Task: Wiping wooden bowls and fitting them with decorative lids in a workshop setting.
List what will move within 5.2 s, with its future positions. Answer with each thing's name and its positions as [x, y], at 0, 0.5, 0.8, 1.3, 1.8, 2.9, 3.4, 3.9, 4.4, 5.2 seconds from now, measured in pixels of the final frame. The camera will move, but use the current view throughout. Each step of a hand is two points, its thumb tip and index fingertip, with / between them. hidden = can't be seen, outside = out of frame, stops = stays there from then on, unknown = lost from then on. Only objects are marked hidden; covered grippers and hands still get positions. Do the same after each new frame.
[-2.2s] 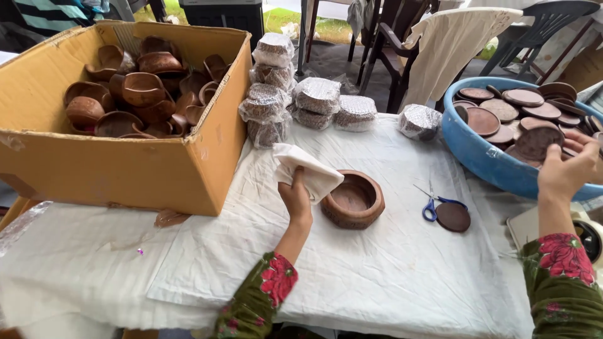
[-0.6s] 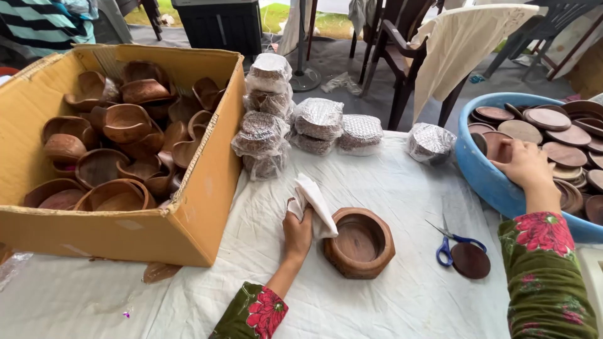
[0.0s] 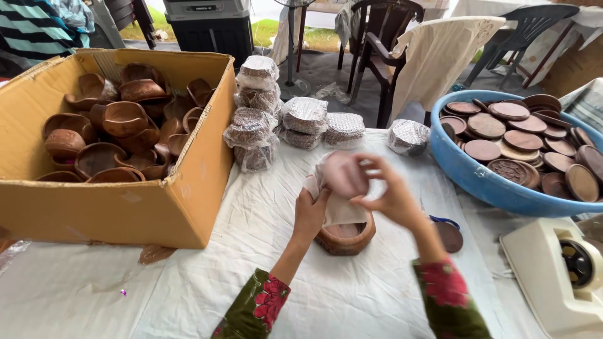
white wiping cloth: [337, 202] [335, 236] [342, 245] [368, 211] [340, 208] [376, 202] [336, 220] [373, 208] [385, 211] [365, 215]
reddish-brown wooden disc: [345, 174] [328, 207] [336, 214] [358, 260] hidden [354, 241] [326, 211] [357, 241] [373, 231] [355, 242]
left hand: [328, 188]/[324, 183] [320, 205]/[326, 202] [328, 212]/[329, 206] [355, 237]/[353, 221] [322, 210]/[347, 210] [310, 213]/[362, 216] [308, 205]/[329, 199] [345, 227]/[362, 221] [355, 227]/[362, 222] [346, 226]/[345, 210]
right hand: [354, 199]/[359, 155] [338, 224]/[346, 185] [363, 206]/[353, 212] [381, 208]/[381, 199] [346, 223]/[339, 203] [371, 220]/[381, 189] [331, 235]/[329, 210] [378, 202]/[369, 212] [392, 205]/[387, 201] [374, 209]/[370, 203]

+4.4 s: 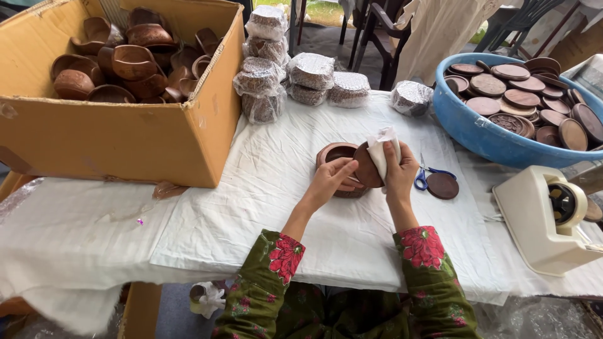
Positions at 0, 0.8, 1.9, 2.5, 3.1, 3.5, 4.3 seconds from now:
white wiping cloth: [382, 151] [363, 155] [381, 150] [405, 151] [397, 150] [347, 166] [349, 171]
reddish-brown wooden disc: [370, 165] [354, 175] [356, 167] [348, 165] [346, 170] hidden hidden
brown wood-grain disc: [572, 135] [572, 135] [572, 135] [572, 135] [572, 135] [572, 135] [556, 119]
left hand: [354, 164]/[360, 162] [346, 163]/[344, 151] [367, 194]/[342, 142] [360, 189]/[329, 141] [331, 150]/[324, 137] [340, 154]/[335, 156] [339, 156]/[341, 163]
right hand: [388, 144]/[384, 142] [372, 148]/[368, 145] [390, 144]/[379, 149] [425, 143]/[410, 140] [417, 141]/[402, 139] [362, 152]/[350, 145] [540, 121]/[595, 108]

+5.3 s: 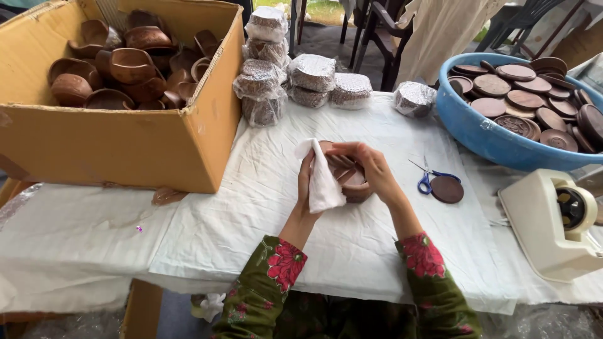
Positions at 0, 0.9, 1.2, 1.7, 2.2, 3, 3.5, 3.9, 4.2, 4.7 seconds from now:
white wiping cloth: [321, 179] [332, 165] [371, 154] [320, 148] [359, 156] [468, 175] [521, 154] [559, 139] [579, 131] [578, 108]
brown wood-grain disc: [330, 151] [346, 143] [342, 161] [345, 164] [348, 167] [442, 174] [451, 176] stops
dark purplish wooden disc: [592, 123] [592, 123] [592, 123] [592, 123] [592, 123] [592, 123] [592, 123] [592, 123] [583, 115] [567, 97]
left hand: [311, 148]/[337, 148] [316, 151]/[333, 145] [326, 151]/[340, 146] [284, 147]/[329, 137] [356, 172]/[358, 156] [310, 157]/[305, 152] [326, 159]/[321, 154] [334, 160]/[331, 156] [323, 160]/[320, 157] [320, 157]/[317, 154]
right hand: [361, 146]/[335, 149] [339, 166]/[337, 154] [381, 145]/[381, 141] [323, 173]/[319, 145] [366, 148]/[363, 141] [457, 169]/[468, 160] unknown

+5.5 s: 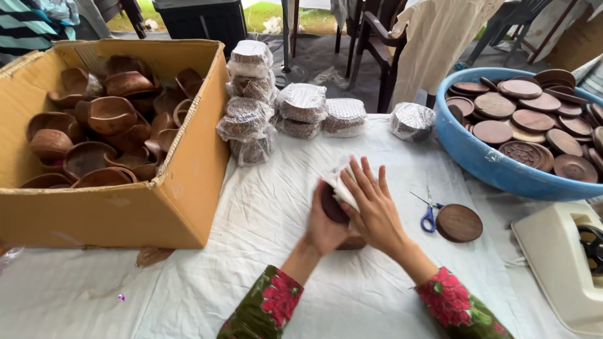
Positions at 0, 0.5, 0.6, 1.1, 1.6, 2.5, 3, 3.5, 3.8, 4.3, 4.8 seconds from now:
white wiping cloth: [341, 186] [350, 186] [351, 184] [349, 183] [347, 188] [421, 166] [408, 168] [403, 170] [385, 186] [391, 185] [484, 190]
dark purplish wooden disc: [333, 203] [346, 214] [354, 222] [342, 213] [335, 199] [350, 205] [350, 207] [353, 207] [353, 207] [363, 198] [455, 186]
left hand: [318, 181]/[348, 172] [339, 191]/[368, 184] [345, 197]/[376, 192] [332, 188]/[364, 181] [322, 181]/[355, 174] [339, 191]/[334, 184] [337, 202]/[331, 188] [364, 234]/[343, 177] [365, 234]/[341, 167] [371, 228]/[344, 167] [360, 207]/[348, 169]
right hand: [341, 208]/[337, 174] [350, 198]/[354, 164] [354, 194]/[361, 161] [346, 203]/[353, 174] [342, 211]/[347, 181] [424, 164]/[426, 157] [414, 166]/[414, 161] [410, 167]/[409, 162] [392, 175]/[389, 169] [386, 187]/[389, 175] [484, 189]/[501, 183]

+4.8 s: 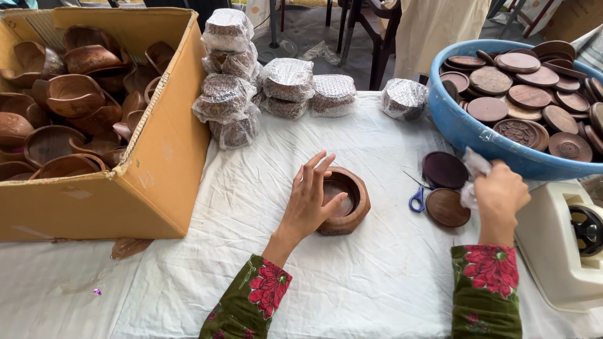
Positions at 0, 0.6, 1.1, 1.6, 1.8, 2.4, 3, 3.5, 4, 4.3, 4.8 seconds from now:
white wiping cloth: [473, 175] [453, 190] [405, 164] [349, 186] [368, 176] [382, 167] [355, 183] [319, 175] [313, 173] [315, 179] [313, 174]
brown wood-grain disc: [448, 207] [442, 206] [379, 175] [329, 200] [337, 202] stops
left hand: [345, 196]/[333, 157] [340, 193]/[331, 158] [317, 171]/[313, 157] [314, 170]/[311, 157] [313, 170]/[309, 157] [333, 193]/[330, 183] [344, 194]/[332, 173] [298, 167]/[303, 165] [293, 169]/[298, 172] stops
right hand: [473, 174]/[490, 167] [444, 201]/[465, 182] [392, 165]/[400, 154] [345, 190]/[354, 176] [357, 174]/[366, 168] [372, 163]/[376, 159] [359, 174]/[351, 171] [463, 114]/[485, 96] [540, 145]/[570, 134] [536, 147]/[554, 118] [540, 127]/[530, 120]

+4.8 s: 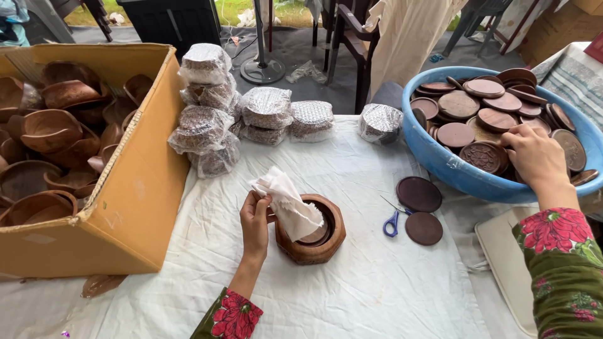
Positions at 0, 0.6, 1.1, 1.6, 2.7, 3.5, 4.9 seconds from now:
white wiping cloth: [287, 202] [293, 208] [277, 207] [266, 209] [324, 212] [259, 195] [257, 195]
olive-brown carved wooden disc: hidden hidden [451, 114] [284, 205] [277, 198] [293, 223] [295, 226]
left hand: [265, 196]/[271, 199] [268, 198]/[274, 195] [263, 194]/[279, 188] [270, 200]/[287, 192] [317, 260]/[295, 194] [256, 197]/[272, 192] [235, 194]/[247, 182]
right hand: [510, 149]/[500, 142] [508, 155]/[511, 147] [478, 128]/[477, 125] [293, 231]/[286, 219] [355, 208]/[315, 204] [310, 221]/[313, 200] [325, 213]/[317, 200]

